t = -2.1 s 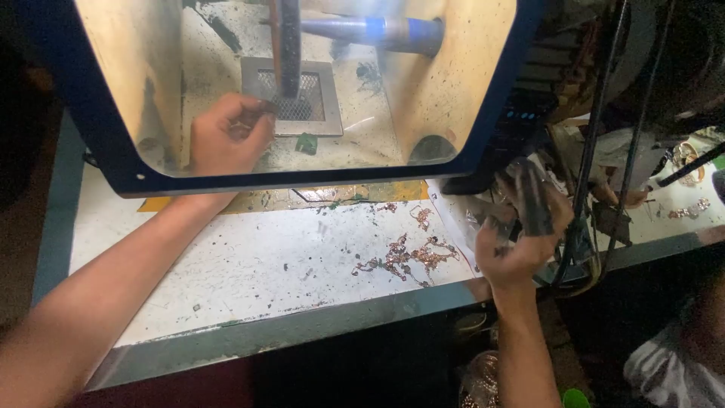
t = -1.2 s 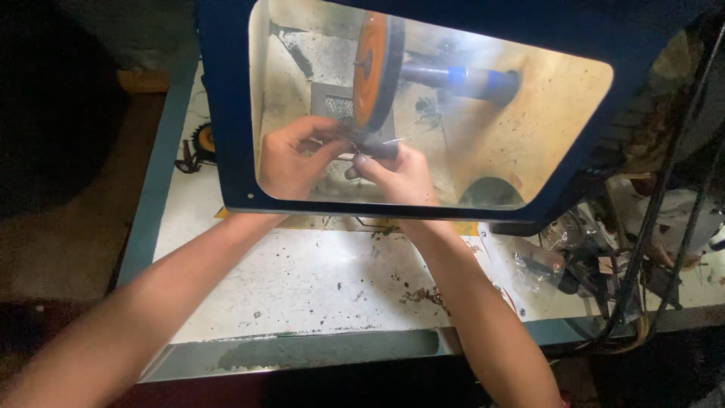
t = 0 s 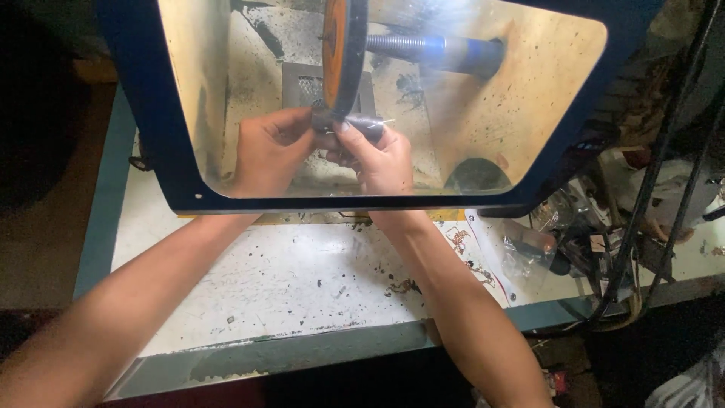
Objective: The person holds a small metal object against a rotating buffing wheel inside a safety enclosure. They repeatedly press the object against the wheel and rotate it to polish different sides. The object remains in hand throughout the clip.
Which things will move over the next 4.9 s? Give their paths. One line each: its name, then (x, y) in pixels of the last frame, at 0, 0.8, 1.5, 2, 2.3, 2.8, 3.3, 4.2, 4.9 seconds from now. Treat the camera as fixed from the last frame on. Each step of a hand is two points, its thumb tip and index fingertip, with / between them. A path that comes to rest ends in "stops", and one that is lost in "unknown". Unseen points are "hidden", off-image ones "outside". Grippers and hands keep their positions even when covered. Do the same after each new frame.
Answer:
thin metal chain bracelet: (332, 122) (331, 125) (321, 136) (331, 125) (332, 122) (323, 129) (338, 130) (333, 129) (337, 138)
left hand: (327, 127)/(331, 107) (317, 120)/(322, 107) (302, 109)/(307, 101) (319, 119)/(322, 109) (314, 119)/(319, 107) (302, 114)/(308, 101) (336, 142)/(342, 137) (336, 135)/(336, 139) (283, 124)/(292, 108)
right hand: (331, 115)/(327, 121) (329, 123)/(324, 127) (326, 153)/(319, 139) (336, 125)/(332, 125) (334, 122)/(330, 122) (331, 144)/(323, 141) (343, 127)/(339, 128) (334, 127)/(331, 127) (338, 146)/(333, 143)

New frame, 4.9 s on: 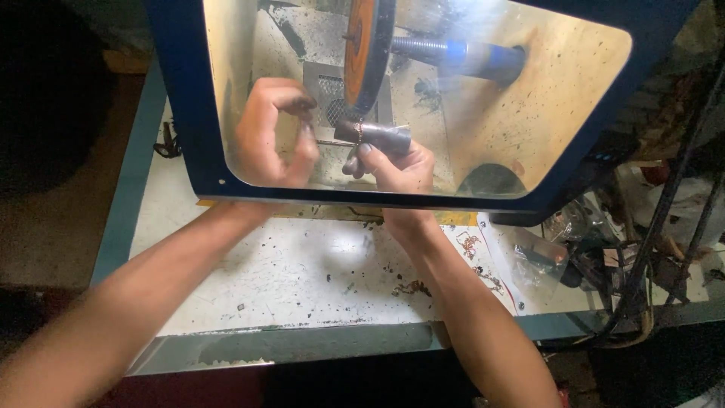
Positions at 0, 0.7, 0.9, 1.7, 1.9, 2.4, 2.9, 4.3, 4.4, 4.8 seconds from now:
thin metal chain bracelet: (357, 135) (354, 138) (351, 132) (365, 135) (341, 140) (340, 142) (349, 127) (346, 132) (343, 132) (352, 130)
left hand: (306, 119)/(316, 104) (350, 140)/(351, 130) (343, 127)/(343, 127) (335, 138)/(333, 136) (342, 142)/(337, 137) (336, 136)/(338, 133) (340, 126)/(341, 108) (331, 134)/(328, 113) (327, 127)/(325, 110) (330, 121)/(337, 110)
right hand: (357, 144)/(352, 140) (356, 142)/(353, 144) (362, 133)/(359, 141) (381, 123)/(377, 129) (337, 135)/(345, 130) (335, 141)/(337, 138) (351, 121)/(348, 128) (351, 133)/(352, 131) (348, 136)/(349, 134) (354, 143)/(352, 140)

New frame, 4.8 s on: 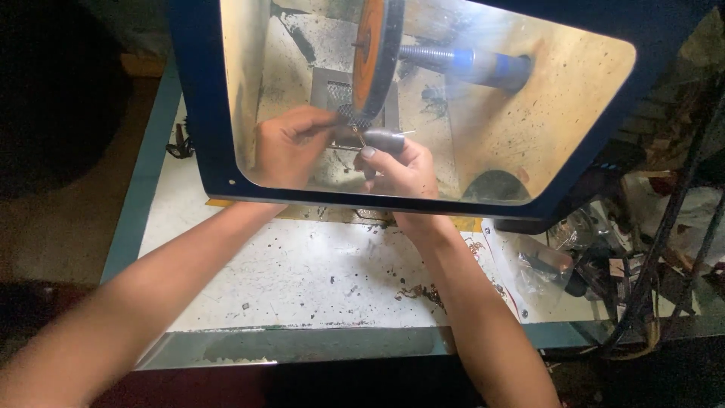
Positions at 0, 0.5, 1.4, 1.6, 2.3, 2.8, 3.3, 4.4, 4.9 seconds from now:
left hand: (338, 125)/(345, 114) (350, 132)/(357, 121) (352, 133)/(354, 118) (352, 132)/(352, 118) (327, 111)/(334, 103) (345, 127)/(360, 120) (347, 128)/(358, 122) (352, 129)/(360, 119) (346, 125)/(356, 119)
right hand: (360, 146)/(358, 144) (364, 130)/(361, 132) (357, 125)/(359, 127) (358, 124)/(357, 126) (351, 156)/(341, 145) (370, 155)/(363, 136) (365, 141)/(358, 125) (369, 155)/(364, 128) (363, 142)/(355, 129)

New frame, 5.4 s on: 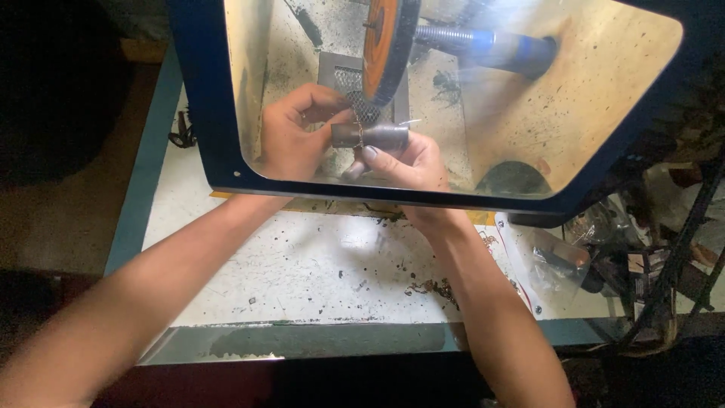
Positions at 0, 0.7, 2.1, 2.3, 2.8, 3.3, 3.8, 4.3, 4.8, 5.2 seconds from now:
thin metal chain bracelet: (359, 129) (376, 122) (354, 124) (363, 130) (383, 123) (371, 118) stops
left hand: (353, 109)/(348, 104) (372, 129)/(368, 114) (335, 95)/(343, 90) (343, 107)/(355, 103) (364, 125)/(370, 132) (359, 119)/(366, 125) (355, 127)/(363, 127) (337, 124)/(347, 114) (338, 136)/(351, 132) (368, 120)/(358, 104)
right hand: (361, 149)/(351, 138) (374, 134)/(369, 118) (363, 148)/(341, 121) (373, 150)/(355, 127) (388, 133)/(372, 132) (377, 119)/(361, 145) (376, 128)/(366, 135) (376, 130)/(366, 135) (385, 123)/(379, 131) (382, 117)/(380, 128)

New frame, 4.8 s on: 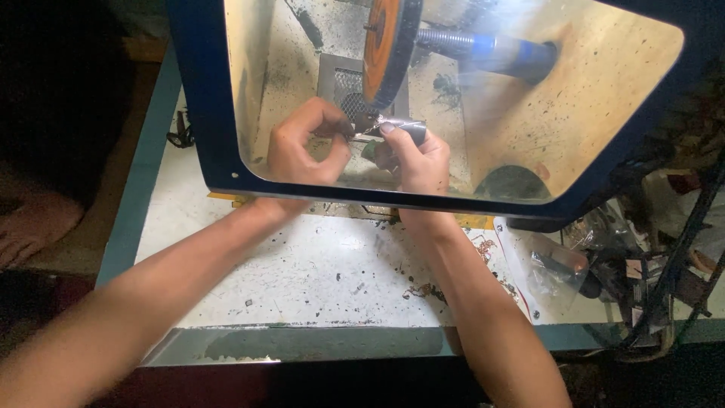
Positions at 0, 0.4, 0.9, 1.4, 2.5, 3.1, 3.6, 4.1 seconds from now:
left hand: (337, 137)/(349, 133) (367, 122)/(357, 105) (366, 118)/(353, 101) (373, 119)/(355, 97) (368, 122)/(352, 97) (372, 146)/(376, 124) (361, 138)/(365, 130) (363, 135)/(362, 117)
right hand: (384, 124)/(378, 132) (381, 118)/(379, 129) (376, 114)/(377, 122) (382, 117)/(380, 118) (377, 117)/(375, 120) (381, 144)/(374, 135) (379, 142)/(371, 135) (367, 136)/(368, 131)

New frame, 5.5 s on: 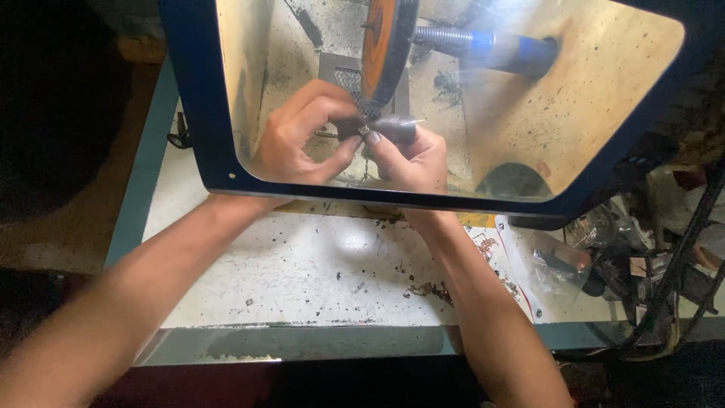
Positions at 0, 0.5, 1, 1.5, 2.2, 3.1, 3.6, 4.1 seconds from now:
thin metal chain bracelet: (364, 131) (359, 132) (363, 115) (360, 133) (364, 115) (371, 119) (367, 124) (365, 116)
left hand: (362, 133)/(362, 120) (351, 121)/(357, 114) (356, 110)/(354, 91) (354, 120)/(356, 109) (361, 109)/(363, 96) (360, 125)/(359, 106) (362, 124)/(360, 120) (367, 105)/(361, 106)
right hand: (368, 129)/(363, 124) (351, 127)/(345, 132) (367, 112)/(366, 132) (359, 129)/(360, 142) (369, 111)/(372, 136) (372, 128)/(369, 141) (363, 130)/(359, 129) (368, 112)/(364, 124)

